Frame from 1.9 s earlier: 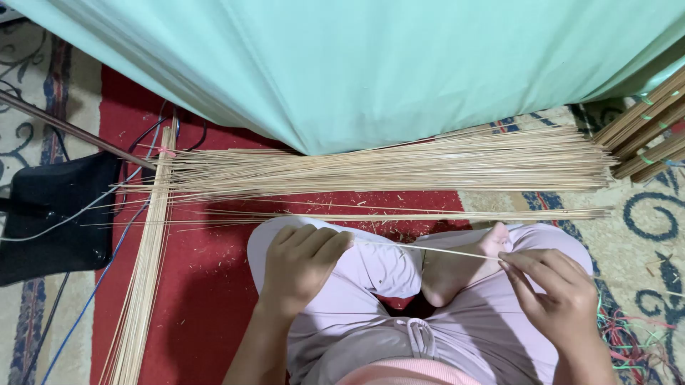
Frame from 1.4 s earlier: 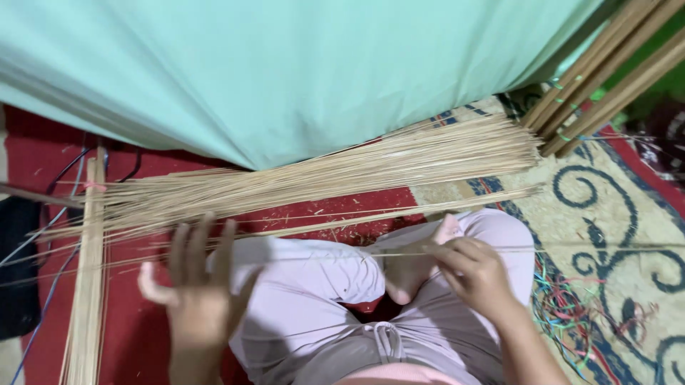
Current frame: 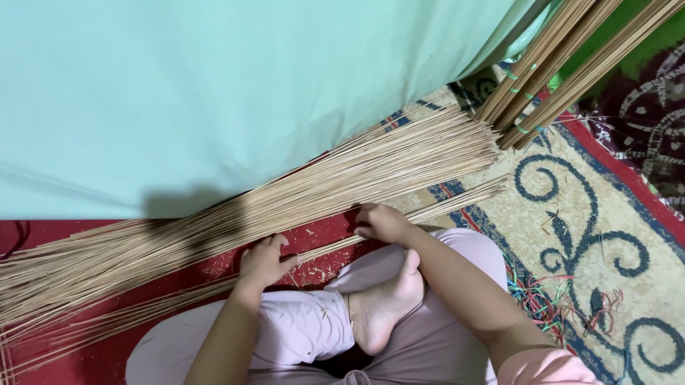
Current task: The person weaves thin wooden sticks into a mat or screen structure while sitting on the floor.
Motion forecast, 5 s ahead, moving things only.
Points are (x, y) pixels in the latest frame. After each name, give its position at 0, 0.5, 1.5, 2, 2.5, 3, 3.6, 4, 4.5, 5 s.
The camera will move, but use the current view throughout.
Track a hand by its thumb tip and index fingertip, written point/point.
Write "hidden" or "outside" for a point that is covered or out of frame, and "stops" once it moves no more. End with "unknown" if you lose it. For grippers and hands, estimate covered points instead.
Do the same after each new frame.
thin wooden stick: hidden hidden (304, 268) (283, 303) (247, 349) (254, 370) (305, 363) (314, 363) (327, 358) (371, 326)
left hand: (298, 260)/(285, 245) (273, 231)/(268, 227) (274, 280)/(274, 275) (163, 335)/(163, 328) (228, 359)/(228, 355) outside/(249, 384) (259, 380)/(266, 379) outside outside outside
right hand: (359, 233)/(356, 224) (373, 197)/(371, 192) (375, 251)/(369, 239) (436, 272)/(433, 262) (450, 279)/(441, 272) (426, 312)/(415, 302) (406, 324)/(400, 317) (408, 319)/(407, 322) (407, 321)/(407, 326) (464, 280)/(469, 284)

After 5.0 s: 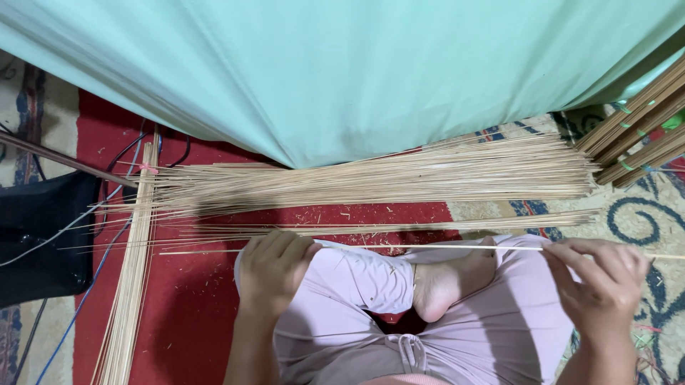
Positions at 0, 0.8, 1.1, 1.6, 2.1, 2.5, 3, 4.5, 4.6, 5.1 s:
thin wooden stick: (455, 247) (475, 260) (477, 261) (486, 259) (469, 254) (387, 220) (365, 220) hidden hidden hidden
left hand: (319, 242)/(309, 250) (364, 259)/(347, 259) (362, 259)/(353, 261) (333, 245)/(309, 259) (356, 267)/(329, 243) (299, 225)/(303, 223) (337, 225)/(339, 228) (350, 204)/(348, 199) (350, 197)/(348, 193) (367, 196)/(365, 193)
right hand: (544, 245)/(549, 246) (511, 261)/(509, 254) (509, 262)/(507, 255) (531, 261)/(528, 255) (513, 261)/(507, 250) (498, 231)/(488, 221) (476, 221)/(476, 217) (464, 190)/(464, 187) stops

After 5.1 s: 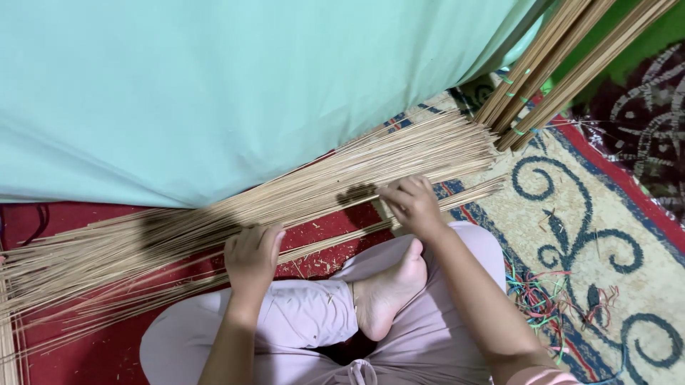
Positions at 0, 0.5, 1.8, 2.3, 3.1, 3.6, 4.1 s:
thin wooden stick: (294, 222) (283, 282) (270, 346) (255, 357) (295, 344) (285, 359) (267, 369)
left hand: (282, 232)/(279, 229) (231, 302)/(229, 297) (175, 363)/outside (288, 348)/(269, 348) (271, 350)/(263, 349) (367, 348)/(365, 336) (369, 349)/(373, 349)
right hand: (383, 197)/(379, 193) (415, 250)/(410, 242) (462, 295)/(457, 288) (436, 309)/(423, 304) (447, 314)/(447, 308) (406, 335)/(403, 324) (390, 343)/(383, 328)

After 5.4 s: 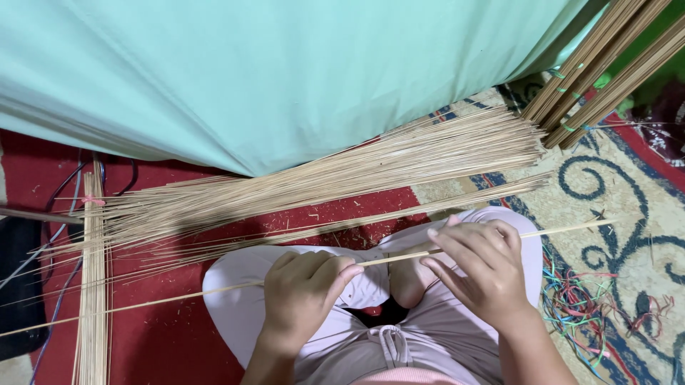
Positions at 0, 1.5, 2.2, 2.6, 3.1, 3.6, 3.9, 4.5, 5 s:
thin wooden stick: (321, 272) (336, 276) (364, 269) (368, 261) (394, 248) (425, 234) (424, 231) (346, 199) (344, 217)
left hand: (358, 262)/(343, 275) (370, 273)/(364, 270) (342, 272)/(335, 269) (314, 267)/(308, 275) (274, 270)/(267, 269) (228, 280)/(222, 276) (260, 265)/(238, 276) (264, 213)/(257, 214) (298, 228)/(301, 229)
right hand: (426, 260)/(433, 235) (405, 272)/(393, 262) (443, 262)/(439, 254) (465, 252)/(465, 250) (489, 242)/(482, 235) (567, 222)/(562, 210) (539, 226)/(536, 221) (451, 189)/(451, 184) (429, 204)/(426, 201)

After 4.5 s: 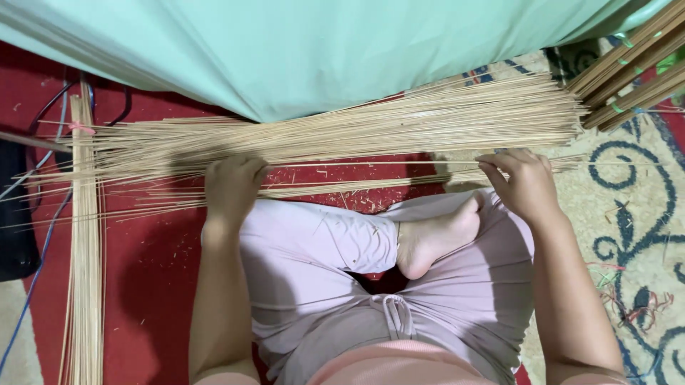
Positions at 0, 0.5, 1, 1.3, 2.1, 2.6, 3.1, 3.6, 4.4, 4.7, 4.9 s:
thin wooden stick: (364, 164) (355, 180) hidden hidden hidden hidden hidden hidden hidden hidden hidden
thin wooden stick: hidden hidden hidden hidden (344, 149) (350, 199) (343, 211) (316, 217) (355, 228) (366, 225) (381, 227)
left hand: (272, 168)/(264, 168) (305, 186)/(307, 187) (313, 176)/(311, 177) (317, 168)/(316, 163) (327, 151)/(322, 147) (374, 202)/(368, 198) (317, 215)/(312, 213) (333, 219)/(334, 217) (353, 229)/(344, 226) (328, 226)/(318, 227) (329, 229)/(319, 232)
right hand: (481, 166)/(482, 161) (447, 177)/(444, 174) (449, 169)/(447, 168) (445, 155)/(446, 149) (444, 144)/(445, 141) (405, 197)/(404, 187) (495, 215)/(503, 207) (491, 219)/(486, 204) (491, 231)/(490, 220) (545, 228)/(537, 220) (541, 228)/(543, 222)

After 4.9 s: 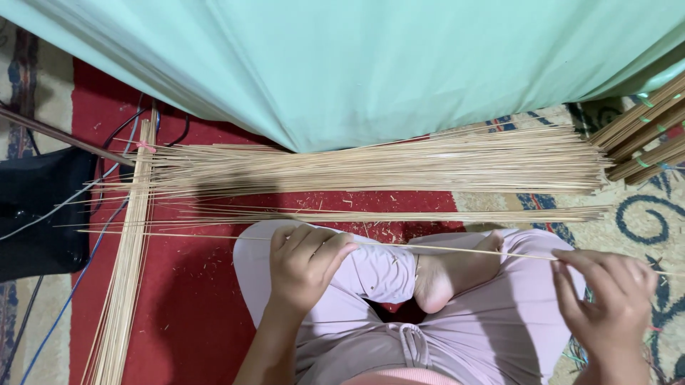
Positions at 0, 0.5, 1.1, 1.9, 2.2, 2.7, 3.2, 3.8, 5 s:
thin wooden stick: (401, 245) (415, 257) (434, 270) (488, 274) (485, 281) (490, 283) (492, 279) (492, 275) (420, 210)
left hand: (355, 240)/(346, 242) (353, 252)/(357, 245) (398, 265)/(411, 263) (350, 259)/(343, 254) (352, 261)/(339, 264) (310, 244)/(295, 262) (308, 235)/(296, 256) (343, 253)/(343, 254) (336, 212)/(339, 211)
right hand: (558, 261)/(560, 255) (529, 268)/(525, 260) (462, 280)/(452, 264) (521, 281)/(522, 271) (511, 281)/(509, 280) (520, 285)/(522, 286) (524, 281)/(525, 283) (528, 277)/(524, 273) (482, 222)/(490, 222)

